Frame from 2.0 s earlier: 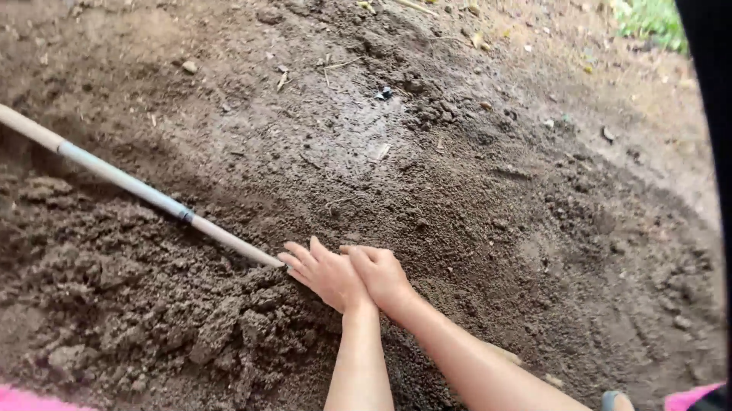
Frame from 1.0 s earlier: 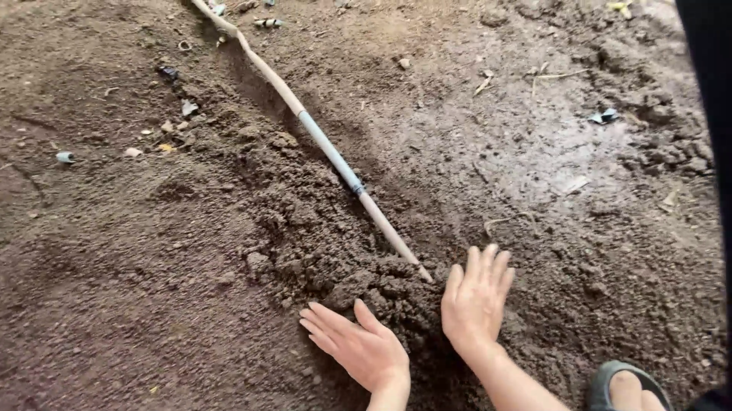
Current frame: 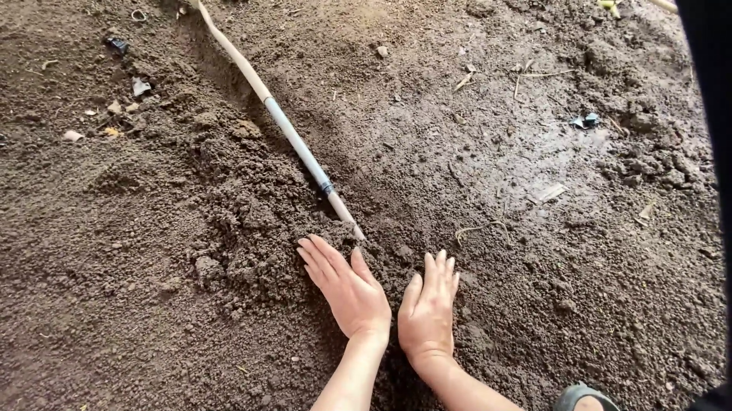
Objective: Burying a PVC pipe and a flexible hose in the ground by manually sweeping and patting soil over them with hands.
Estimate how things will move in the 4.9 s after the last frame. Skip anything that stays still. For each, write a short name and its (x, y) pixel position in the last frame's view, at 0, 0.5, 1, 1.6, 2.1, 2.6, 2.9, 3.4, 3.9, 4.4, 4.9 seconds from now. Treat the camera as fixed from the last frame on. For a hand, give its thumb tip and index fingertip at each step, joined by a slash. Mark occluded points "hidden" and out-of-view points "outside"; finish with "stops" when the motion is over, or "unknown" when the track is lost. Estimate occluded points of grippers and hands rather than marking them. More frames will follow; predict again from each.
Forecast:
loose dark brown soil: (355, 249) (358, 252) (349, 234) (295, 230) (346, 205) (336, 198) (309, 195) (281, 208) (281, 208) (281, 208) (278, 182)
left hand: (354, 251)/(313, 238) (379, 241)/(331, 222) (388, 234)/(338, 213) (257, 215)/(229, 206) (339, 173)/(306, 160) (393, 180)/(360, 158) (355, 203)/(332, 185) (346, 223)/(302, 208) (296, 228)/(254, 219) (238, 168)/(207, 166) (242, 162)/(212, 157)
right hand: (417, 278)/(430, 253) (399, 274)/(401, 244) (405, 270)/(416, 242) (384, 264)/(401, 230) (384, 264)/(396, 228) (388, 263)/(398, 230) (400, 261)/(411, 229) (374, 250)/(393, 213) (373, 214)/(381, 183) (345, 187)/(357, 157) (342, 183)/(352, 156)

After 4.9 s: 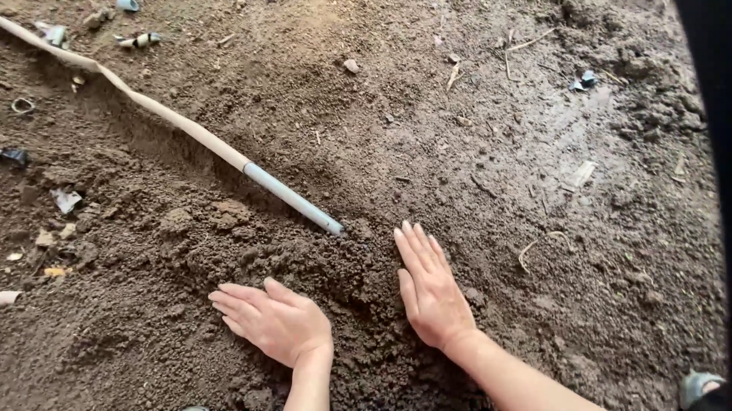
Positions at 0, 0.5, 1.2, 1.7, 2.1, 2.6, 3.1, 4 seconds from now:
loose dark brown soil: (297, 268) (298, 231) (253, 222) outside outside outside (8, 242) (183, 181)
left hand: (266, 283)/(222, 288) (323, 200)/(285, 190) (348, 194)/(303, 182) (343, 190)/(309, 179) (259, 203)/(228, 180) (137, 263)/(118, 252) (137, 265)/(118, 266) (191, 183)/(166, 179)
right hand: (401, 271)/(395, 231) (395, 279)/(389, 242) (372, 264)/(372, 225) (367, 300)/(372, 252) (287, 260)/(308, 216) (257, 212)/(259, 177) (237, 221)/(267, 174) (251, 225)/(255, 180)

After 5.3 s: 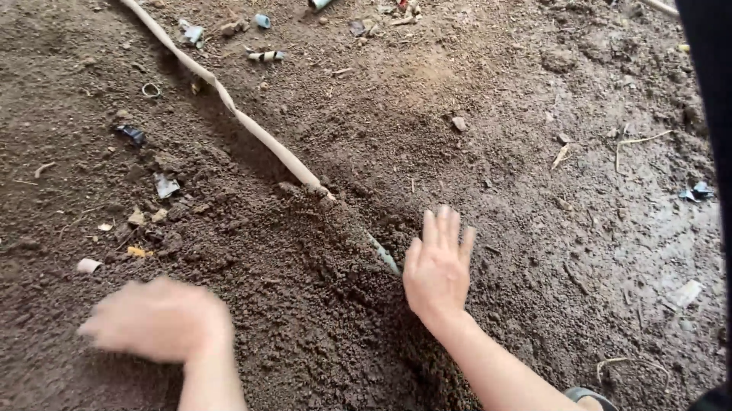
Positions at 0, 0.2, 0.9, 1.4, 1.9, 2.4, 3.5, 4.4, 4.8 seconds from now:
loose dark brown soil: (326, 245) (326, 245) (333, 243) (382, 241) (382, 238) (358, 238) (324, 199) (339, 197) (335, 208)
left hand: (137, 283)/(117, 324) (120, 294)/(133, 298) (293, 230)/(287, 216) (351, 222)/(331, 203) (376, 220)/(349, 199) (326, 208)/(289, 190) (291, 166)/(275, 159) (357, 181)/(325, 161) (365, 178)/(323, 170)
right hand: (414, 238)/(431, 209) (420, 248)/(434, 219) (425, 247)/(428, 223) (425, 249)/(429, 223) (407, 244)/(426, 213) (412, 243)/(431, 213) (407, 239)/(429, 210) (413, 240)/(429, 209) (421, 244)/(436, 210)

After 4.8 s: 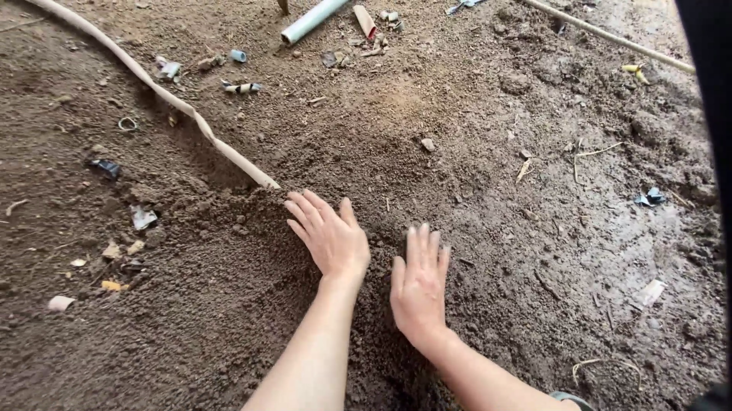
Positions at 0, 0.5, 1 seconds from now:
left hand: (342, 199)/(302, 192) (370, 234)/(332, 214) (374, 233)/(333, 215)
right hand: (398, 259)/(412, 227) (405, 269)/(435, 243) (405, 270)/(436, 243)

